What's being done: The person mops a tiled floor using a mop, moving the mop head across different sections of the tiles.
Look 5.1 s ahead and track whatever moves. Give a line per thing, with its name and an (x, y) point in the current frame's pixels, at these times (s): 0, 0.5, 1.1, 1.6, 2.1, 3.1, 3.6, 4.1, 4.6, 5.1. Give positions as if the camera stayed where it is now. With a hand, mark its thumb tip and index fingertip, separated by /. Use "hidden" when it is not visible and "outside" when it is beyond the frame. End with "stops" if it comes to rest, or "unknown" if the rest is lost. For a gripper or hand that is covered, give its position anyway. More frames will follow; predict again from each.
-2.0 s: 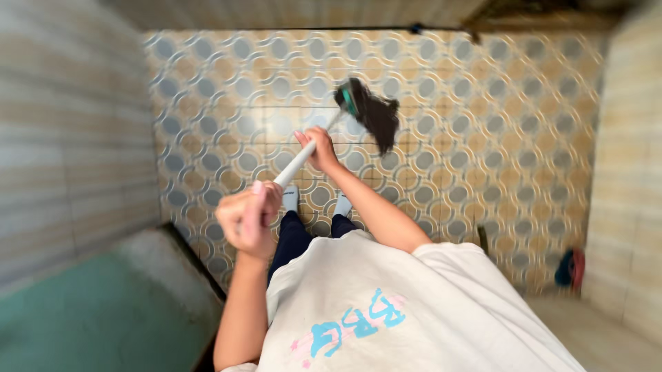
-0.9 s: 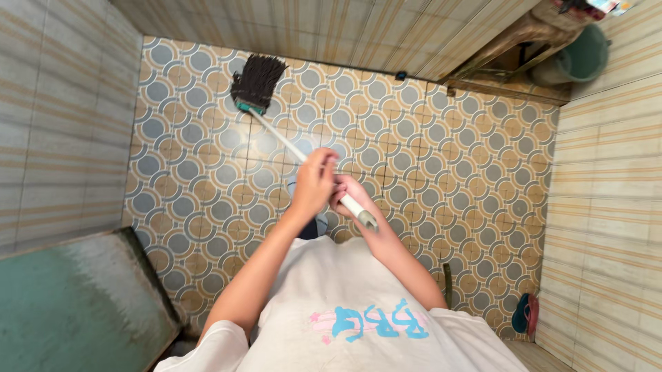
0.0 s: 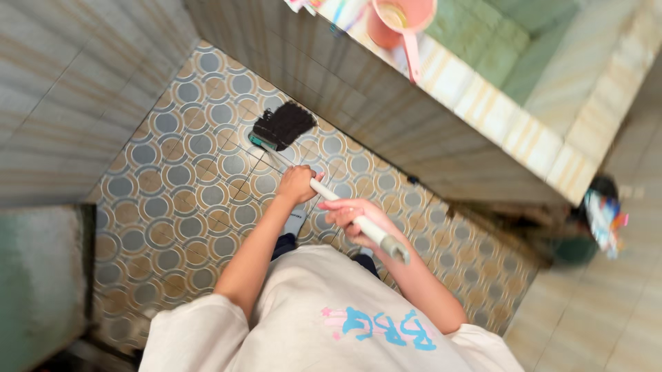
white-handled mop with dark strings: (298, 175) (358, 197) (347, 194) (269, 125) (303, 137) (350, 133) (302, 111) (378, 179) (372, 187) (272, 146)
left hand: (323, 175)/(312, 184) (383, 189)/(374, 191) (400, 226)/(390, 205) (348, 215)/(336, 205) (359, 186)/(347, 166) (423, 194)/(406, 174) (383, 179)/(363, 164) (441, 198)/(431, 183) (421, 211)/(404, 198) (366, 203)/(350, 193)
right hand: (333, 201)/(323, 203) (443, 230)/(428, 235) (432, 236)/(424, 239) (317, 145)/(316, 152) (385, 178)/(379, 181) (429, 175)/(425, 180) (363, 146)/(370, 159) (488, 211)/(496, 214) (456, 216)/(443, 201) (333, 174)/(331, 162)

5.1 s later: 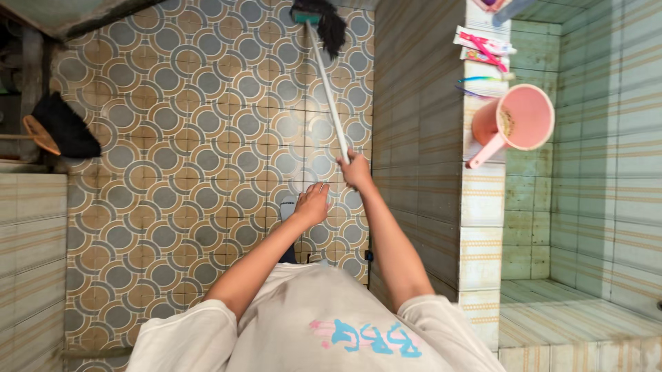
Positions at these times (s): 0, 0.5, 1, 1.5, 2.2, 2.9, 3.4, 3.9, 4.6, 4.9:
white-handled mop with dark strings: (327, 88) (322, 135) (331, 207) (293, 122) (215, 108) (196, 76) (132, 55) outside (0, 46) (135, 15)
left hand: (327, 207)/(327, 187) (343, 216)/(341, 189) (381, 265)/(370, 247) (328, 234)/(320, 208) (226, 201)/(226, 190) (138, 138)/(167, 155) (41, 104)/(82, 126) outside outside outside
right hand: (335, 157)/(344, 151) (355, 234)/(360, 212) (394, 312)/(399, 296) (332, 196)/(340, 188) (249, 196)/(248, 181) (216, 115)/(223, 108) (163, 95)/(175, 95) (45, 108)/(43, 108) (64, 84)/(57, 85) (176, 59)/(167, 52)

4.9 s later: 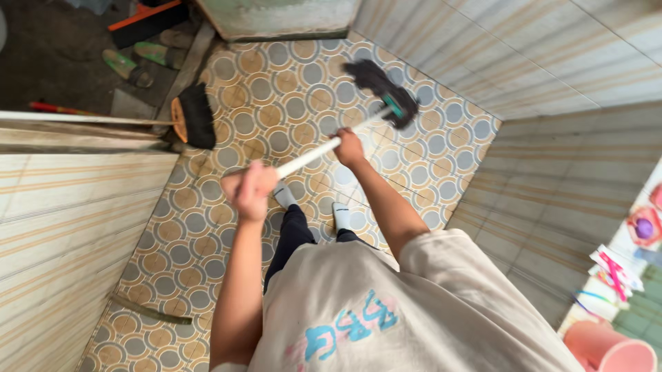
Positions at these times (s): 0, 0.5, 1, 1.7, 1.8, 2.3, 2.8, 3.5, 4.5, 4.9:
white-handled mop with dark strings: (342, 139) (433, 204) (335, 164) (183, 192) (198, 197) (383, 231) (388, 241) (155, 242) (398, 282) (373, 282)
left hand: (252, 165)/(254, 194) (395, 204)/(379, 225) (260, 209)/(262, 237) (20, 336)/(71, 353) (20, 324)/(61, 355) (327, 221)/(328, 237) (335, 246)/(319, 272) outside (363, 295)/(343, 309) (318, 316)/(297, 339)
right hand: (335, 145)/(331, 136) (415, 187)/(418, 193) (326, 154)/(325, 152) (194, 198)/(196, 194) (210, 199)/(207, 194) (371, 222)/(375, 216) (367, 219)/(370, 219) (170, 229)/(180, 226) (383, 266)/(385, 259) (355, 251)/(359, 257)

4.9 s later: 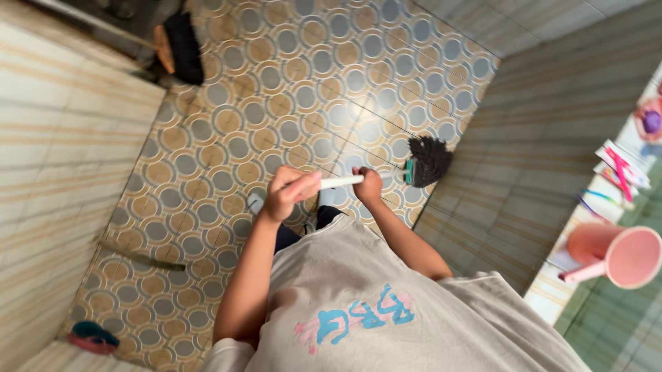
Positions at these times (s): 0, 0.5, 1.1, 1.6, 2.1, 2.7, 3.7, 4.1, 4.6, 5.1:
white-handled mop with dark strings: (372, 177) (179, 180) (129, 223) (317, 232) (367, 260) (192, 255) (141, 275) (329, 280) (342, 290) (171, 302)
left hand: (313, 173)/(292, 198) (27, 308)/(47, 338) outside (219, 250)/(226, 268) (324, 276)/(306, 297) (96, 363)/outside outside (267, 300)/(253, 322) (281, 325)/(265, 344) outside
right hand: (353, 168)/(358, 175) (194, 185)/(194, 184) (150, 226)/(147, 220) (314, 223)/(314, 215) (348, 237)/(356, 243) (199, 230)/(208, 230) (153, 257)/(163, 252) (323, 258)/(324, 256) (332, 258)/(338, 267) (185, 261)/(199, 264)

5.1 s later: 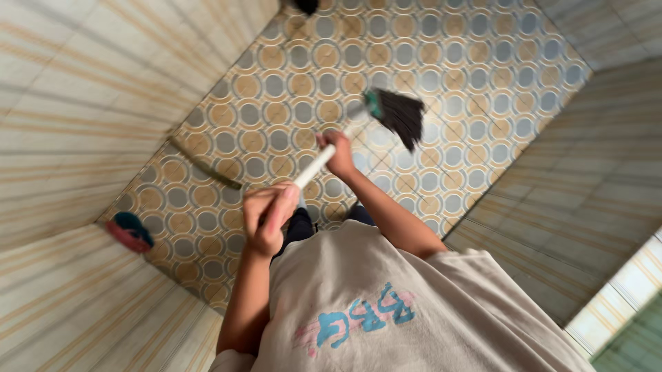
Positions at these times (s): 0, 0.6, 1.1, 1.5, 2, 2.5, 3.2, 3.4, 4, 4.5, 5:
white-handled mop with dark strings: (339, 142) (209, 137) (331, 177) (441, 237) (417, 236) (264, 186) (204, 201) (273, 212) (415, 268) (364, 251) (155, 233)
left hand: (285, 189)/(281, 217) (145, 228)/(168, 250) (237, 198)/(225, 228) (419, 233)/(393, 247) (380, 236)/(361, 252) (192, 270)/(204, 279) (41, 291)/(52, 331) (139, 267)/(135, 303) (380, 275)/(358, 292) (295, 277)/(285, 299) outside
right hand: (317, 136)/(326, 145) (205, 157)/(217, 155) (309, 173)/(315, 174) (415, 217)/(418, 226) (395, 216)/(398, 228) (258, 173)/(270, 181) (197, 200)/(208, 196) (260, 205)/(267, 202) (395, 244)/(399, 253) (348, 229)/(355, 238) (159, 226)/(174, 228)

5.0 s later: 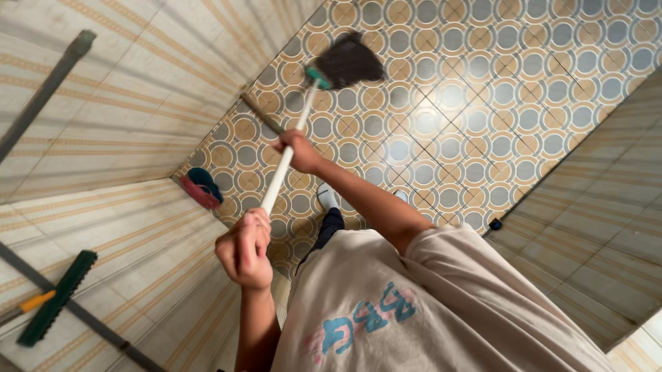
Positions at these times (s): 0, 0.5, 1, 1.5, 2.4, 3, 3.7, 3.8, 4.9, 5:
white-handled mop with dark strings: (297, 132) (288, 155) (456, 199) (491, 216) (227, 182) (311, 220) (423, 271) (391, 255) (318, 263) (343, 280)
left hand: (244, 219)/(256, 251) (162, 222)/(180, 262) (407, 184)/(389, 207) (461, 211)/(439, 232) (164, 293)/(186, 323) (163, 269)/(169, 298) (380, 288)/(361, 314) (339, 304)/(327, 336) outside outside
right hand: (273, 148)/(284, 153) (263, 166)/(274, 164) (423, 188)/(425, 191) (458, 196)/(459, 209) (217, 197)/(230, 197) (294, 217)/(289, 209) (396, 242)/(399, 249) (366, 224)/(371, 232) (305, 243)/(325, 243) (325, 261)/(341, 258)

